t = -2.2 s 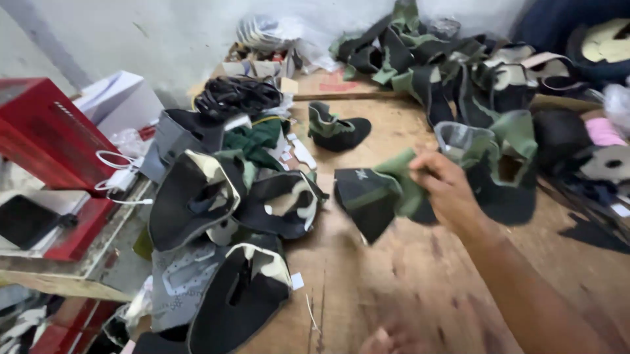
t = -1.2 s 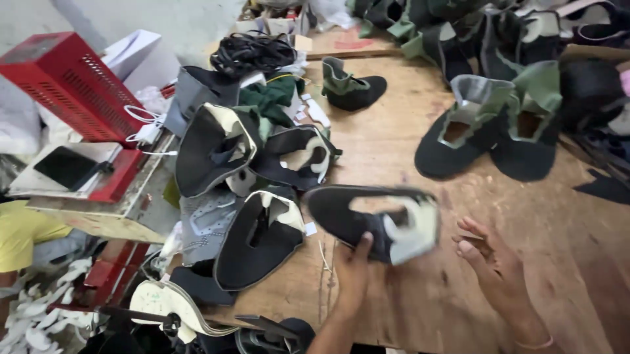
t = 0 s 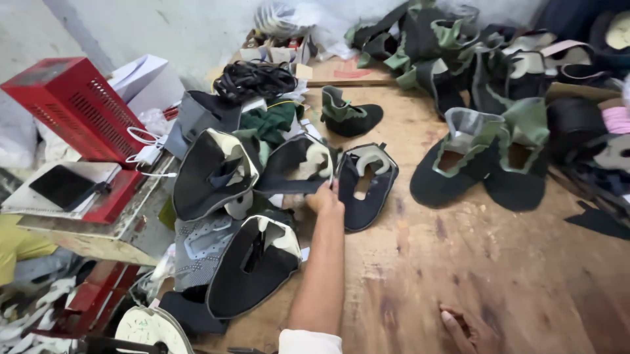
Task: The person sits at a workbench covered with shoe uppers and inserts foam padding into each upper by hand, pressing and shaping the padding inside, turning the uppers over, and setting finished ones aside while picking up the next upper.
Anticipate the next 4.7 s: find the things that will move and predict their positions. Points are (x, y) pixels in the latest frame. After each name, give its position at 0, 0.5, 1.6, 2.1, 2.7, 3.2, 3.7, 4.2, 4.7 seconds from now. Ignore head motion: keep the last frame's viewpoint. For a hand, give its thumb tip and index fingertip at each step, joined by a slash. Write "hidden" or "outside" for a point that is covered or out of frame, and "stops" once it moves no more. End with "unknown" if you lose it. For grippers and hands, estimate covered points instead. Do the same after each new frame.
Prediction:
black and green shoe upper with grey tongue: (297, 165) (458, 306) (477, 294) (479, 296) (465, 287) (467, 306) (461, 314) (468, 330) (468, 327)
left hand: (329, 181)/(319, 183) (405, 286)/(402, 273) (431, 314)/(452, 292) (435, 302)/(458, 287) (418, 291)/(432, 280) (433, 342)/(438, 302) (398, 276)/(406, 252) (460, 281)/(427, 257) (447, 271)/(433, 268)
right hand: (450, 315)/(448, 307) (484, 299)/(514, 262) (464, 304)/(482, 295) (441, 297)/(448, 284) (450, 300)/(464, 297) (429, 327)/(434, 295) (437, 326)/(439, 293) (436, 333)/(435, 300) (438, 332)/(440, 291)

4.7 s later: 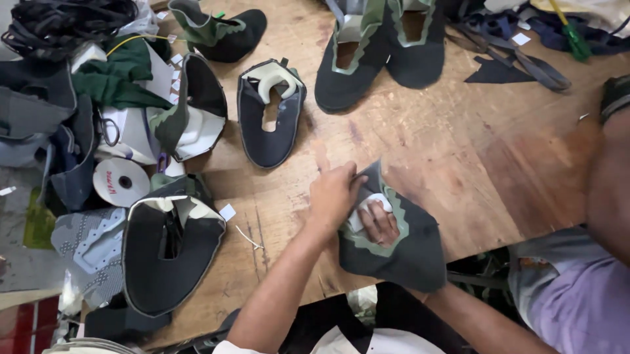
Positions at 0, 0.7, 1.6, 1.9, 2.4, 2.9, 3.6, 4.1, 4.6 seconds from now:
black and green shoe upper with grey tongue: (390, 232) (398, 223) (394, 189) (384, 184) (383, 182) (386, 184) (390, 191) stops
left hand: (366, 178)/(352, 179) (363, 208)/(365, 174) (363, 209)/(368, 196) (360, 208)/(364, 197) (355, 202)/(357, 193) (358, 202)/(358, 193) (359, 205)/(361, 196) (361, 209)/(364, 198) (356, 208)/(360, 194)
right hand: (371, 240)/(362, 202) (370, 239)/(361, 206) (395, 204)/(411, 188) (385, 198)/(401, 179) (382, 198)/(396, 184) (387, 196)/(396, 187) (389, 224)/(395, 198) (387, 233)/(395, 199) (383, 233)/(383, 209)

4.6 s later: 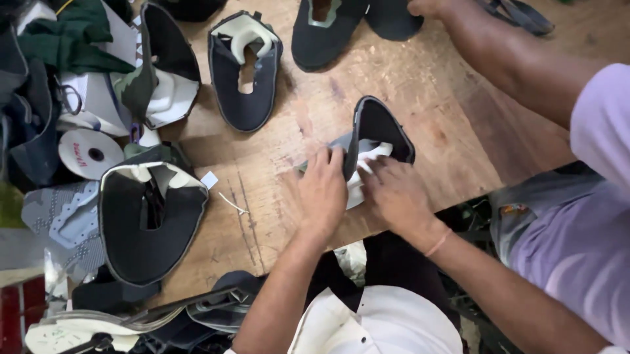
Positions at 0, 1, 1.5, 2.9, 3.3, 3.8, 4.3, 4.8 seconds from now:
black and green shoe upper with grey tongue: (370, 148) (383, 192) (389, 188) (335, 133) (339, 121) (344, 149) (328, 130) (327, 140)
left hand: (335, 170)/(338, 155) (364, 134)/(355, 136) (368, 120)/(355, 127) (357, 159)/(354, 156) (349, 136)/(348, 139) (342, 177)/(344, 164) (328, 157)/(329, 150) (339, 180)/(328, 175)
right hand: (364, 193)/(362, 169) (357, 201)/(348, 175) (357, 203)/(345, 179) (344, 195)/(340, 178) (340, 192)/(339, 175) (343, 197)/(342, 172) (338, 190)/(341, 173) (338, 197)/(341, 182)

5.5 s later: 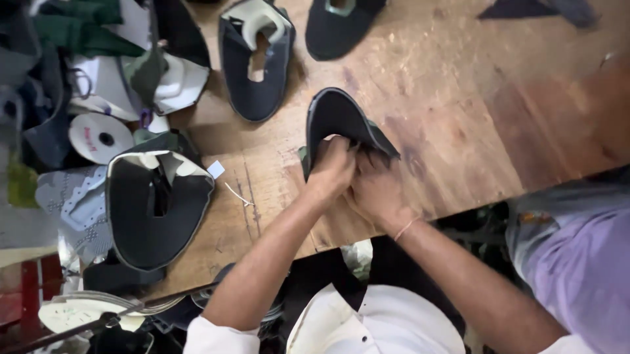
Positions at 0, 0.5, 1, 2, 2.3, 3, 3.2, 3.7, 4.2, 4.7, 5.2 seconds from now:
black and green shoe upper with grey tongue: (345, 128) (344, 135) (343, 148) (345, 143) (346, 141) (348, 144) (379, 179) (350, 178) (345, 164) (345, 155) (351, 136)
left hand: (354, 144)/(353, 143) (354, 155)/(349, 155) (357, 166)/(355, 166) (356, 171)/(356, 151) (353, 183)/(352, 180) (350, 186)/(356, 155) (370, 198)/(373, 161) (363, 219)/(360, 168) (350, 197)/(345, 153) (357, 189)/(354, 155) (362, 173)/(346, 143)
right hand: (345, 187)/(352, 166) (349, 205)/(354, 185) (340, 209)/(351, 171) (365, 178)/(358, 165) (357, 157)/(366, 153) (368, 149)/(377, 147) (391, 186)/(395, 174) (342, 188)/(328, 162) (356, 200)/(350, 174) (383, 179)/(400, 153) (394, 151)/(394, 146)

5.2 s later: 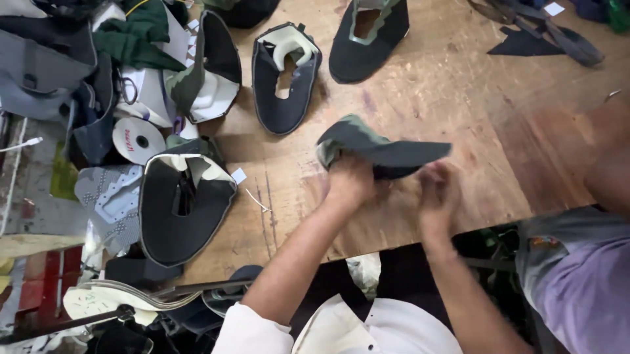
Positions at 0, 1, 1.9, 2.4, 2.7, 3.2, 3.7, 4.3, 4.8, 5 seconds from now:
black and green shoe upper with grey tongue: (376, 150) (367, 141) (362, 148) (353, 146) (356, 147) (358, 137) (376, 136) (377, 145) (373, 156) (374, 143)
left hand: (385, 187)/(371, 156) (355, 148)/(357, 140) (351, 150)/(351, 150) (349, 149)/(347, 147) (351, 152)/(350, 149) (345, 164)/(347, 153) (363, 181)/(363, 157) (382, 208)/(382, 171) (381, 203)/(369, 187) (368, 193)/(360, 190)
right hand: (419, 167)/(418, 161) (377, 178)/(367, 155) (373, 186)/(362, 163) (366, 181)/(359, 165) (369, 186)/(355, 164) (374, 165)/(368, 151) (392, 146)/(380, 140) (402, 165)/(384, 162) (374, 177)/(372, 172) (368, 196)/(366, 178)

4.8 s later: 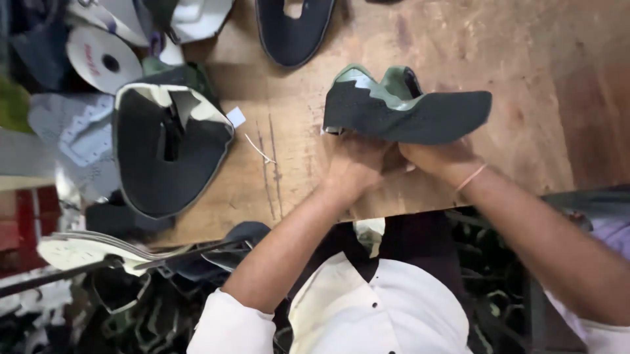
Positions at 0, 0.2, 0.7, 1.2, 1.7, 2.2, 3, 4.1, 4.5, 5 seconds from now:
black and green shoe upper with grey tongue: (399, 108) (405, 92) (370, 117) (419, 118) (367, 119) (363, 109) (380, 112) (350, 114) (362, 121) (366, 126)
left hand: (402, 167)/(388, 146) (390, 157)/(380, 152) (327, 146)/(330, 118) (470, 212)/(467, 198) (368, 136)/(371, 125) (374, 123)/(374, 117) (381, 132)/(381, 129) (356, 107)/(356, 93) (358, 149)/(364, 135) (362, 160)/(366, 138)
right hand: (396, 134)/(393, 127) (387, 158)/(386, 135) (348, 160)/(349, 136) (395, 154)/(390, 135) (407, 137)/(406, 138) (389, 125)/(405, 129) (404, 140)/(409, 143) (388, 153)/(388, 132) (389, 161)/(382, 140) (384, 158)/(379, 136)

